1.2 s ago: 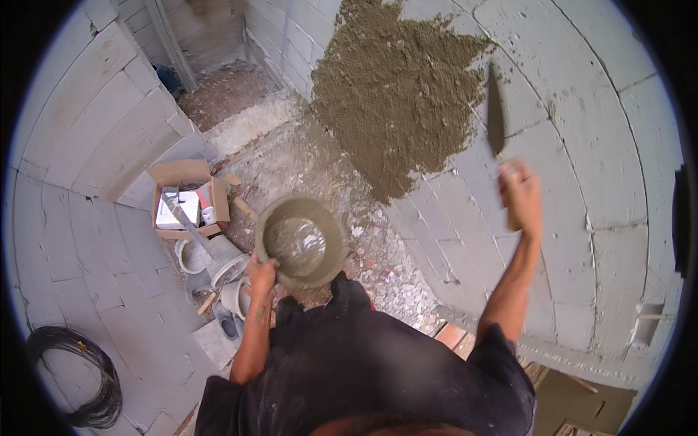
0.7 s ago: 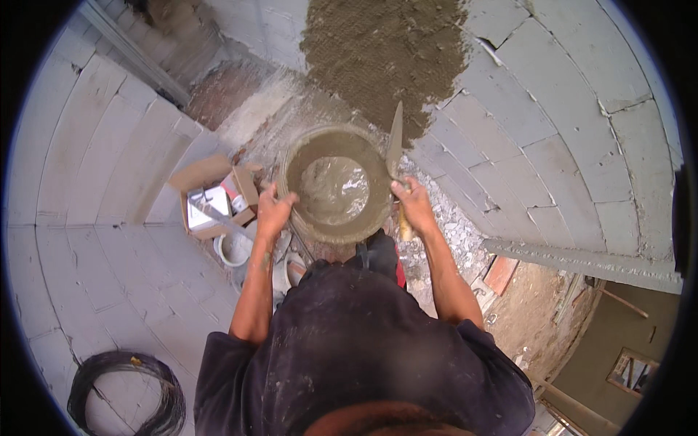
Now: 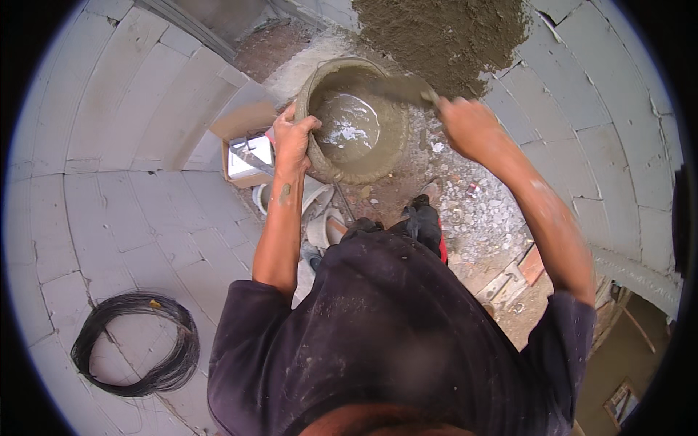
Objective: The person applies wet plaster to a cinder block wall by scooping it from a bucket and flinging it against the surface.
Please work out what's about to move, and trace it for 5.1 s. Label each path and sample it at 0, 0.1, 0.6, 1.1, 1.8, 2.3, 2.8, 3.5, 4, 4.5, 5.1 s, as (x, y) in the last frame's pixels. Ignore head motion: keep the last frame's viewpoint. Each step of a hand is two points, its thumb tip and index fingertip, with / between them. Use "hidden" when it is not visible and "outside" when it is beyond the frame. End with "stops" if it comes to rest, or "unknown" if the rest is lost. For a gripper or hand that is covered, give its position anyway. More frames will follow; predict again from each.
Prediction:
plaster-coated bucket: (352, 120) (348, 124) (330, 133) (335, 126) (342, 136) (322, 141) (331, 142) (335, 154) (313, 140) (321, 153) (325, 152)
wooden-handled trowel: (412, 93) (374, 84) (329, 145) (363, 120) (387, 138) (346, 191) (363, 154) (364, 184) (345, 101) (358, 156) (369, 186)
left hand: (319, 123)/(318, 98) (313, 127)/(313, 102) (292, 140)/(289, 112) (296, 136)/(291, 109) (306, 133)/(305, 108) (288, 157)/(282, 129) (296, 147)/(291, 122) (305, 152)/(301, 124) (282, 151)/(273, 124) (291, 156)/(287, 131) (294, 152)/(291, 124)
right hand: (447, 125)/(443, 109) (410, 114)/(403, 98) (371, 152)/(372, 147) (385, 140)/(385, 135) (401, 150)/(409, 143) (360, 182)/(370, 191) (391, 153)/(400, 142) (384, 186)/(396, 184) (377, 129)/(379, 116) (379, 159)/(388, 150) (387, 172)/(395, 170)

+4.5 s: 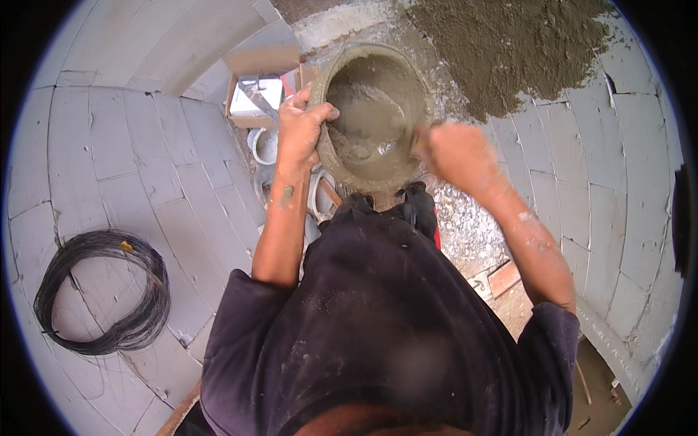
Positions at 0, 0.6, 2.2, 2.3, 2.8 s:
plaster-coated bucket: (371, 118) (379, 119) (374, 117) (376, 117) (387, 127)
wooden-handled trowel: (404, 133) (404, 167) (408, 128) (409, 123) (408, 156)
left hand: (337, 110)/(339, 81) (345, 108)/(349, 75) (351, 106)/(347, 79) (353, 108)/(350, 80) (362, 118)/(360, 89)
right hand: (425, 144)/(435, 138) (428, 159)/(435, 159) (422, 163)/(427, 153) (425, 164)/(429, 151) (439, 163)/(446, 152)

